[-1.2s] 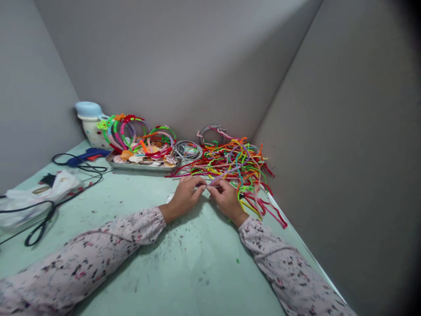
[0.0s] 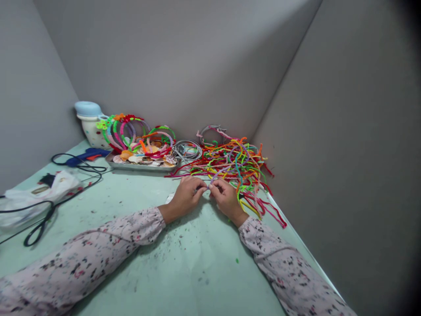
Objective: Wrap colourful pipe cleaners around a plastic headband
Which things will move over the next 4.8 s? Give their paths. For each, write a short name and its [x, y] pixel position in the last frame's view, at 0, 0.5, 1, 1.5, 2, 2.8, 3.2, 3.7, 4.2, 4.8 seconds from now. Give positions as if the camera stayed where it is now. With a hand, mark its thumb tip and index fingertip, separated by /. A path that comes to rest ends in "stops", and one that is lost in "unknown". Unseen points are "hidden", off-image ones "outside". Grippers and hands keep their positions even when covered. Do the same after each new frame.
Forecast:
light purple pipe cleaner: [214, 178] [212, 175] [211, 175] [210, 178] [207, 182] [206, 183] stops
right hand: [211, 186]/[211, 191] [211, 186]/[213, 181] [211, 186]/[207, 183] [211, 186]/[206, 183] [211, 186]/[206, 183] [210, 186]/[207, 183] [210, 187]/[207, 185] [209, 186]/[206, 184] [209, 187]/[207, 187] [211, 185]/[208, 189]

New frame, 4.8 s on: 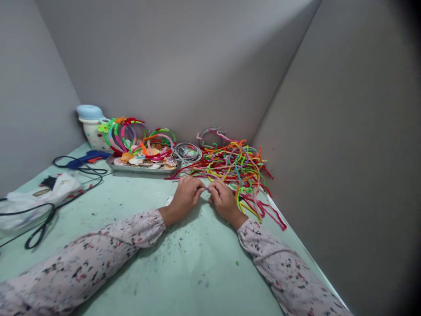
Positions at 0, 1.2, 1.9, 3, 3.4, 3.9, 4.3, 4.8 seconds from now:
light purple pipe cleaner: [207, 188] [205, 184] [205, 185] [216, 192] [216, 199] [217, 202] [218, 201] [219, 194]
thin pale plastic headband: [206, 187] [202, 182] [199, 182] [203, 184] [203, 183] [205, 185] stops
left hand: [205, 189]/[205, 190] [199, 182]/[200, 183] [196, 177]/[197, 179] [201, 183]/[203, 185] [202, 184]/[204, 187] [204, 187]/[206, 189] stops
right hand: [211, 187]/[208, 192] [208, 190]/[207, 182] [205, 196]/[204, 186] [209, 190]/[205, 188] stops

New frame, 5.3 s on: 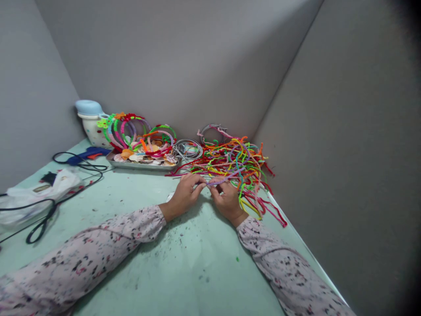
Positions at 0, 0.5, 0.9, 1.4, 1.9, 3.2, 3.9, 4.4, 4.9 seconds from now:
light purple pipe cleaner: [220, 180] [220, 179] [218, 178] [216, 177] [215, 176] [210, 176] [209, 177] [207, 182] [206, 183]
right hand: [211, 186]/[209, 183] [211, 186]/[209, 183] [211, 185]/[211, 189] [211, 185]/[211, 190] [212, 184]/[212, 192] [210, 186]/[208, 182] stops

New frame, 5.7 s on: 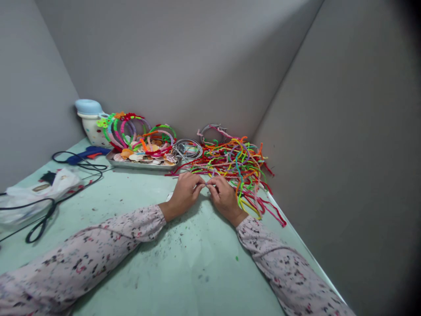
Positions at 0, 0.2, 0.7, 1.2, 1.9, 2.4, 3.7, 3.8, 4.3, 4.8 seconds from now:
light purple pipe cleaner: [206, 183] [206, 183] [206, 184] [206, 184] [207, 182] [208, 182] [217, 189] [218, 189] [218, 192] [218, 196]

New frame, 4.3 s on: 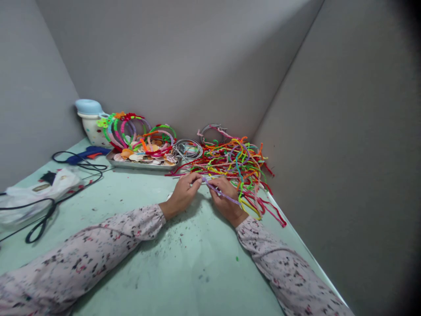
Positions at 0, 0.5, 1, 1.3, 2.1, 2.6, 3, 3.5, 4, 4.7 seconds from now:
light purple pipe cleaner: [218, 192] [219, 196] [218, 196] [219, 189] [219, 180] [218, 178] [217, 175] [216, 175] [215, 175] [212, 175]
left hand: [202, 179]/[204, 183] [204, 182]/[207, 185] [204, 182]/[206, 184] [204, 183]/[207, 184] [205, 183]/[206, 184] [204, 184]/[205, 185] [205, 185]/[206, 186] [205, 185]/[206, 187] [206, 187]/[206, 187] [203, 184]/[202, 185]

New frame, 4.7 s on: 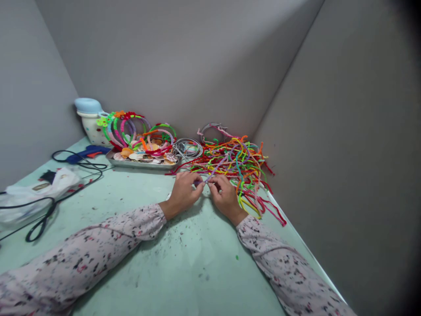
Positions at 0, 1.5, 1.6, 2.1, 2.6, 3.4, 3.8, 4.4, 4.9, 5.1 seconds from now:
light purple pipe cleaner: [212, 174] [211, 174] [211, 174] [210, 176] [208, 178] [206, 181] stops

